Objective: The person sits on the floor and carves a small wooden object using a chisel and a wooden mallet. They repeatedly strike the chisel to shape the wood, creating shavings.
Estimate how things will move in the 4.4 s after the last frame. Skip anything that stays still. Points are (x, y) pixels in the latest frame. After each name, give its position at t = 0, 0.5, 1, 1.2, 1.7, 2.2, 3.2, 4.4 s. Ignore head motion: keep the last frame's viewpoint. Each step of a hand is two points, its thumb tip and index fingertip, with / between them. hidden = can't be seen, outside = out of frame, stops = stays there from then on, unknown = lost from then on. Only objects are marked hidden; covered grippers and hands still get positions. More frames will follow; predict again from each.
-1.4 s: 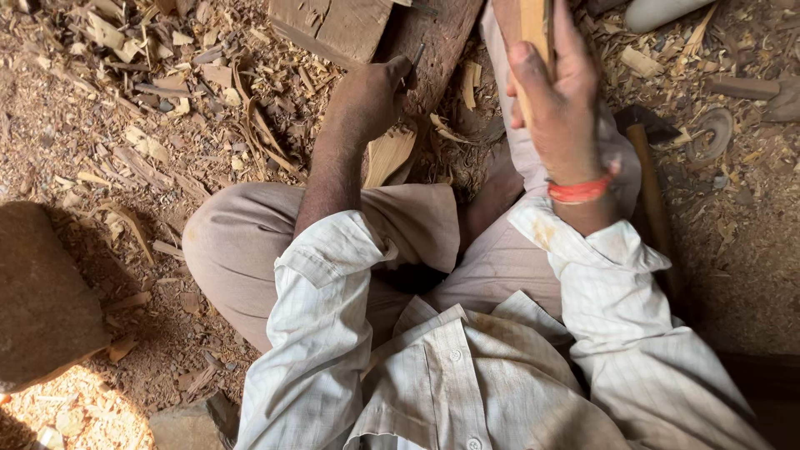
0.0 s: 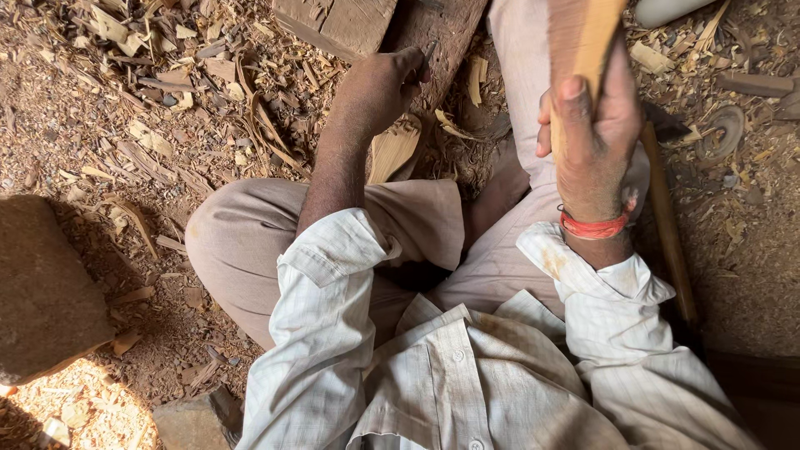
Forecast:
wooden mallet: (580, 44) (459, 48) (460, 50) (565, 24) (532, 48) (576, 45) (473, 58) (583, 51)
small metal chisel: (424, 61) (423, 61) (422, 61) (430, 59) (434, 61) (434, 61) hidden (432, 75)
left hand: (416, 83)/(419, 74) (417, 83)/(421, 62) (418, 84)/(419, 68) (419, 86)/(421, 75) (427, 87)/(429, 72) (423, 90)/(423, 77) (420, 100)/(428, 86) (427, 96)/(428, 82)
right hand: (570, 82)/(600, 22) (524, 69)/(562, 15) (482, 88)/(492, 46) (534, 53)/outside (524, 91)/(526, 55) (531, 80)/(547, 45) (486, 118)/(499, 76) (544, 87)/(564, 44)

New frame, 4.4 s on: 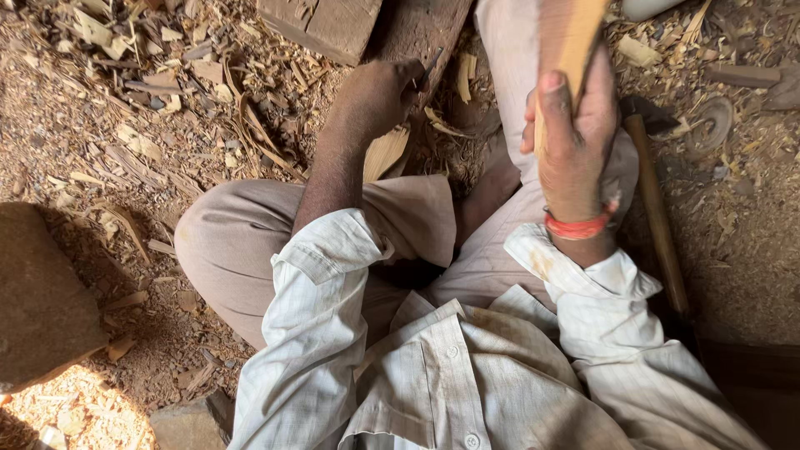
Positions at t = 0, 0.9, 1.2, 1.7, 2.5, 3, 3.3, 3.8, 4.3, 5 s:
wooden mallet: (569, 44) (530, 53) (531, 59) (519, 50) (485, 51) (551, 52) (687, 65) hidden hidden hidden
small metal chisel: (421, 71) (428, 64) (426, 66) (423, 77) (433, 78) (403, 96) (359, 6) (198, 146) (149, 243) (94, 353)
carved wooden spoon: (385, 151) (385, 151) (385, 151) (385, 151) (385, 151) (385, 151) (385, 151) (385, 151) (385, 151) (413, 74)
left hand: (416, 93)/(417, 78) (418, 87)/(420, 69) (415, 93)/(421, 65) (414, 90)/(420, 81) (410, 99)/(422, 89) (419, 99)/(422, 92) (376, 19)/(373, 20) (222, 171)/(222, 154) (253, 326)/(256, 313) (128, 333)/(129, 321)
right hand: (531, 81)/(550, 38) (520, 103)/(541, 54) (532, 105)/(560, 49) (520, 99)/(539, 47) (494, 108)/(508, 61) (545, 101)/(549, 71) (666, 110)/(656, 113) (638, 145)/(638, 146) (401, 182)/(373, 166) (409, 127)/(416, 125)

